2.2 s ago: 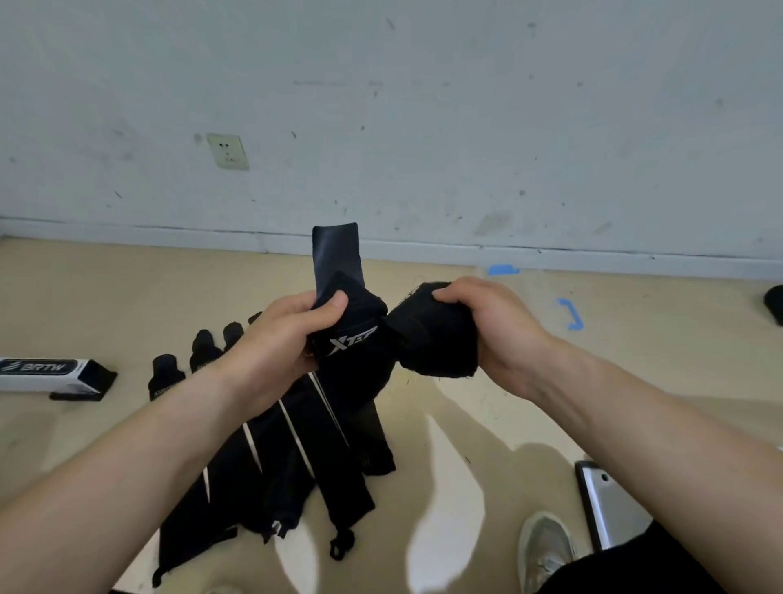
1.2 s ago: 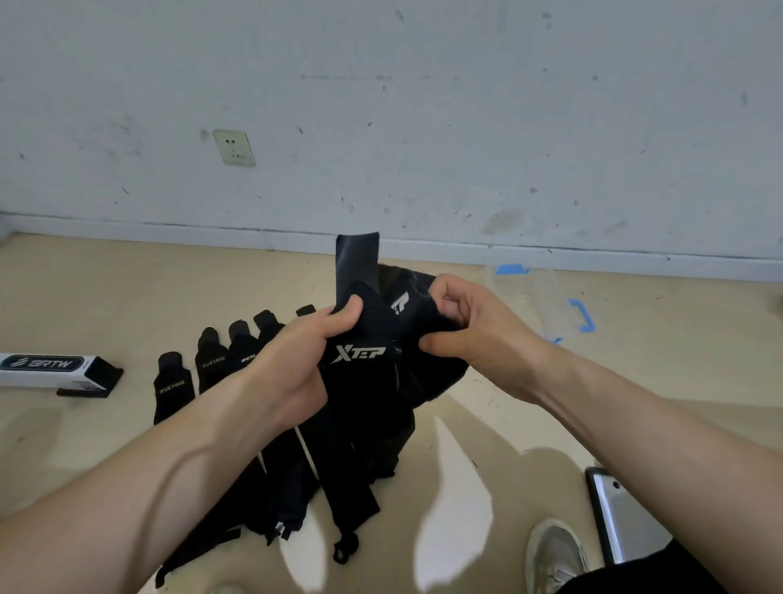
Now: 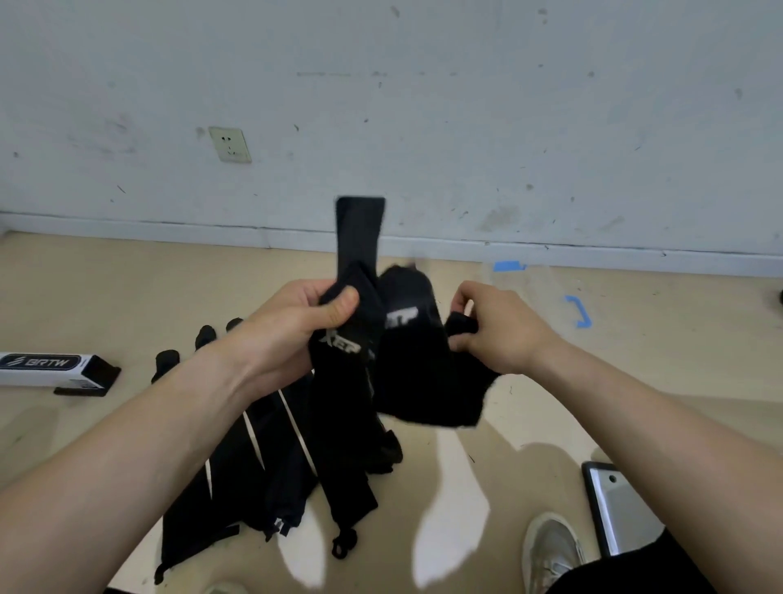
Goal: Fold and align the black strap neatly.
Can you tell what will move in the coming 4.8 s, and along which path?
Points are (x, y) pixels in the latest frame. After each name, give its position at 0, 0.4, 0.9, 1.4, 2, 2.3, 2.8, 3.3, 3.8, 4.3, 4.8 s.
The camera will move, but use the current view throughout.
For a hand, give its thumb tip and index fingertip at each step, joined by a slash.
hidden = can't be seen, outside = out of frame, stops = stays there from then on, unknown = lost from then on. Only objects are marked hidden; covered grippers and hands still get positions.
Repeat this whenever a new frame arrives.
black XTEP wrist strap: (345, 355) (355, 357) (349, 355) (384, 361) (397, 365) (402, 366) (393, 371) (410, 348) (369, 338) (374, 345) (408, 359)
black XTEP wrist strap: (428, 367) (415, 356) (451, 333) (403, 365) (405, 367) (408, 369) (397, 373) (410, 348) (369, 338) (374, 345) (408, 359)
left hand: (365, 294)/(375, 309) (362, 295)/(380, 305) (336, 287)/(349, 292) (363, 289)/(397, 290) (375, 295)/(407, 297) (389, 290)/(411, 300) (375, 293)/(392, 297) (400, 306)/(418, 315) (356, 268)/(374, 280) (339, 277)/(357, 284) (384, 312)/(394, 308)
right hand: (449, 344)/(458, 320) (416, 277)/(389, 293) (444, 267)/(435, 280) (402, 298)/(396, 301) (402, 301)/(410, 298) (403, 302)/(423, 292) (393, 304)/(390, 315) (438, 248)/(413, 270) (389, 296)/(367, 321) (381, 320)/(380, 327) (407, 286)/(392, 305)

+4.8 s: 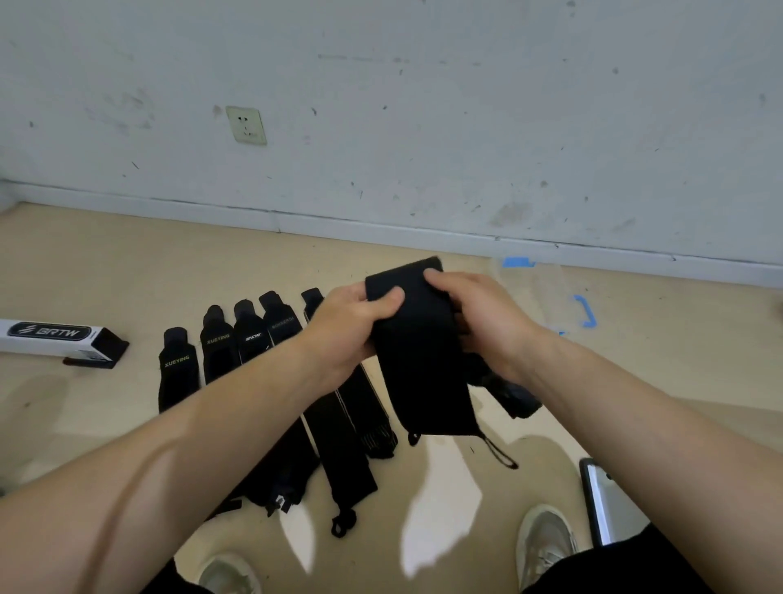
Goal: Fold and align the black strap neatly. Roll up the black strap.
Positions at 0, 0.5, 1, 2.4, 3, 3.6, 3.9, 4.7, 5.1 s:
black XTEP wrist strap: (422, 343) (419, 333) (385, 335) (410, 311) (410, 331) (432, 332) (428, 334) (401, 337) (388, 333)
black XTEP wrist strap: (422, 343) (419, 333) (385, 335) (410, 311) (410, 331) (432, 332) (428, 334) (401, 337) (388, 333)
left hand: (401, 295)/(410, 293) (408, 328)/(416, 320) (385, 289)/(389, 300) (370, 235)/(371, 232) (382, 245)/(380, 257) (391, 276)/(398, 254) (390, 269)/(385, 269) (386, 261)/(386, 257) (382, 265)/(380, 262)
right hand: (426, 270)/(409, 289) (426, 294)/(418, 295) (431, 322)/(397, 294) (431, 245)/(429, 284) (444, 240)/(422, 262) (442, 251)/(428, 261) (436, 258)/(422, 266) (422, 267)/(418, 232) (426, 253)/(412, 239)

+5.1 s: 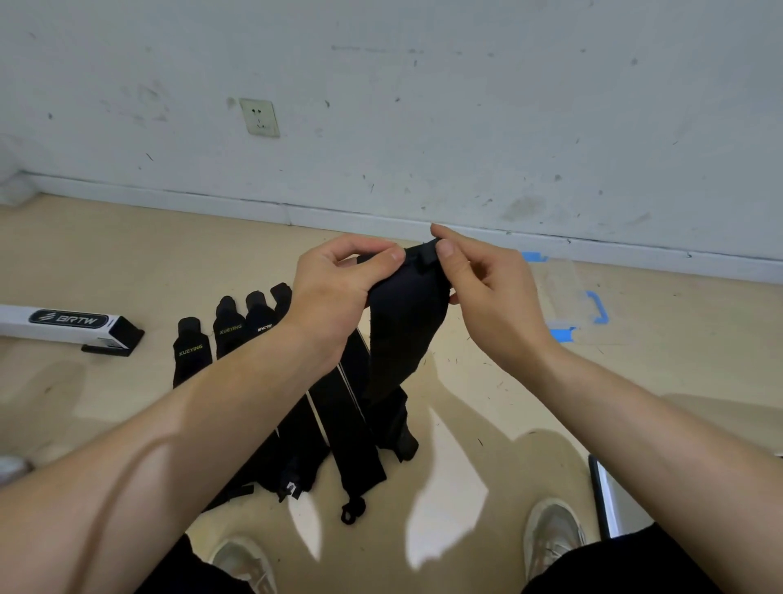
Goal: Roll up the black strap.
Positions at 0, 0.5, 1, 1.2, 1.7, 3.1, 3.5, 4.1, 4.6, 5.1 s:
black XTEP wrist strap: (404, 321) (414, 327) (428, 340) (425, 340) (420, 318) (392, 257) stops
black XTEP wrist strap: (404, 321) (414, 327) (428, 340) (425, 340) (420, 318) (392, 257) stops
left hand: (398, 254)/(396, 251) (414, 262)/(412, 250) (420, 260)/(419, 248) (423, 260)/(421, 246) (423, 248)/(426, 222) (381, 213)/(377, 208) (383, 211)/(385, 203) (377, 204)/(385, 214) (383, 216)/(374, 202) (383, 212)/(382, 200)
right hand: (443, 241)/(428, 229) (431, 259)/(446, 250) (436, 263)/(439, 254) (435, 264)/(439, 250) (456, 210)/(441, 233) (404, 213)/(397, 205) (416, 210)/(404, 201) (408, 210)/(405, 197) (409, 205)/(402, 207) (409, 203)/(399, 199)

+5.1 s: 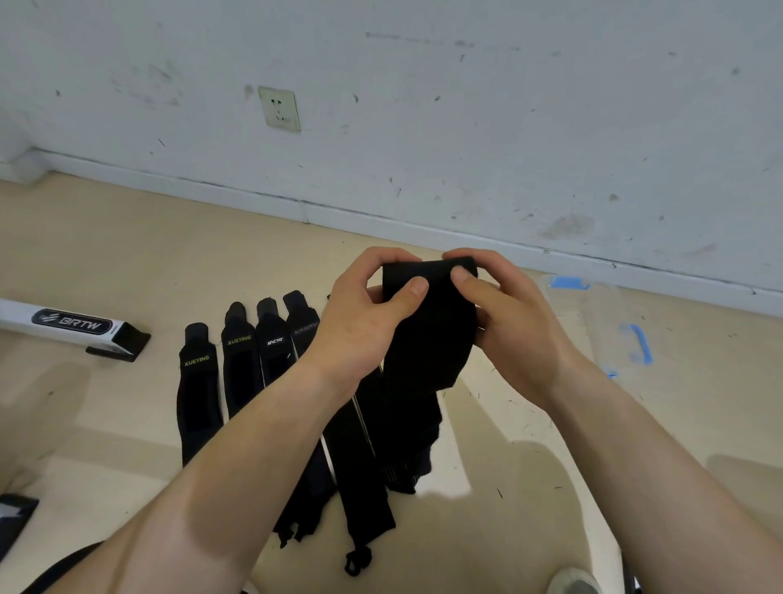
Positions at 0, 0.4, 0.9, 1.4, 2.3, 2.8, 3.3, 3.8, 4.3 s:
black XTEP wrist strap: (428, 333) (429, 332) (430, 333) (432, 328) (431, 329) (428, 331) (429, 321) (430, 326) (422, 319)
black XTEP wrist strap: (428, 333) (429, 332) (430, 333) (432, 328) (431, 329) (428, 331) (429, 321) (430, 326) (422, 319)
left hand: (422, 282)/(421, 264) (430, 262)/(422, 273) (430, 292)/(419, 263) (424, 278)/(416, 264) (430, 267)/(418, 265) (425, 286)/(414, 258) (426, 265)/(414, 259) (424, 287)/(409, 251) (423, 272)/(409, 255)
right hand: (456, 272)/(443, 264) (453, 283)/(446, 264) (455, 270)/(446, 261) (457, 272)/(450, 255) (456, 276)/(451, 252) (464, 256)/(439, 267) (460, 271)/(456, 237) (459, 264)/(442, 260) (450, 272)/(445, 242)

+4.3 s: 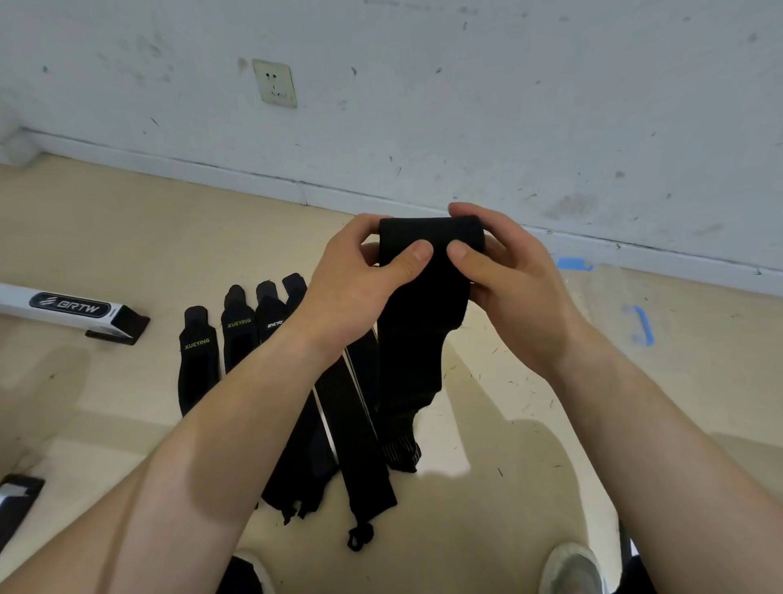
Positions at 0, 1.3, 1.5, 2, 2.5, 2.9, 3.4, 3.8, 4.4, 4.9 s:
black XTEP wrist strap: (423, 294) (427, 301) (431, 312) (438, 300) (430, 314) (432, 316) (431, 314) (439, 308) (436, 298) (425, 300)
black XTEP wrist strap: (423, 294) (427, 301) (431, 312) (438, 300) (430, 314) (432, 316) (431, 314) (439, 308) (436, 298) (425, 300)
left hand: (425, 245)/(410, 228) (427, 252)/(412, 227) (433, 265)/(408, 226) (441, 264)/(422, 243) (435, 258)/(412, 230) (428, 243)/(412, 241) (436, 275)/(409, 237) (425, 247)/(419, 248) (425, 285)/(418, 231) (418, 250)/(423, 253)
right hand: (453, 245)/(448, 214) (465, 226)/(445, 219) (456, 235)/(446, 231) (458, 254)/(462, 217) (465, 228)/(442, 236) (454, 251)/(447, 226) (462, 241)/(445, 232) (455, 266)/(450, 228) (464, 253)/(451, 232) (451, 276)/(444, 224)

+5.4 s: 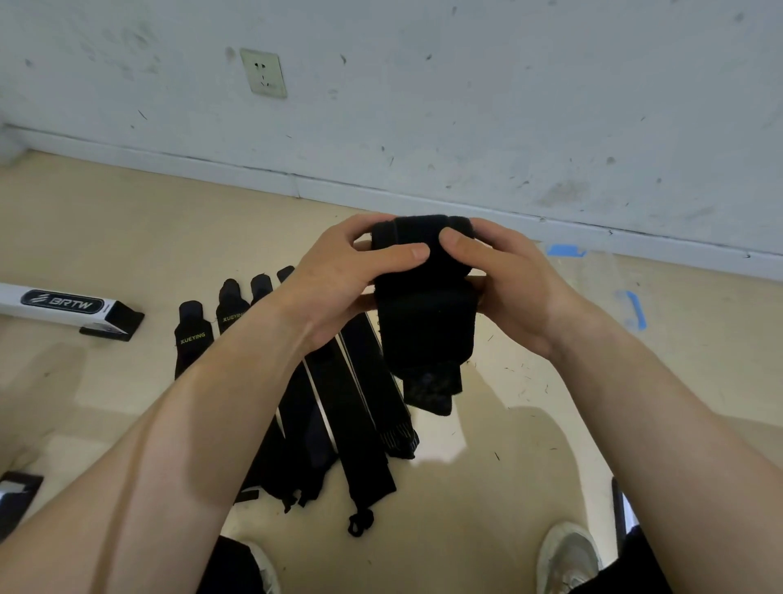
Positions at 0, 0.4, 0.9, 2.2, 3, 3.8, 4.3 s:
black XTEP wrist strap: (425, 282) (401, 267) (390, 250) (386, 243) (399, 259) (411, 258) (382, 243)
black XTEP wrist strap: (425, 282) (401, 267) (390, 250) (386, 243) (399, 259) (411, 258) (382, 243)
left hand: (424, 249)/(417, 227) (394, 223)/(396, 224) (377, 212)/(378, 216) (383, 241)/(357, 180) (393, 236)/(396, 236) (385, 222)/(400, 205) (379, 224)/(359, 197)
right hand: (444, 234)/(426, 235) (452, 221)/(446, 236) (420, 268)/(427, 287) (431, 296)/(415, 297) (436, 300)/(425, 300) (430, 278)/(411, 276) (431, 275)/(444, 267)

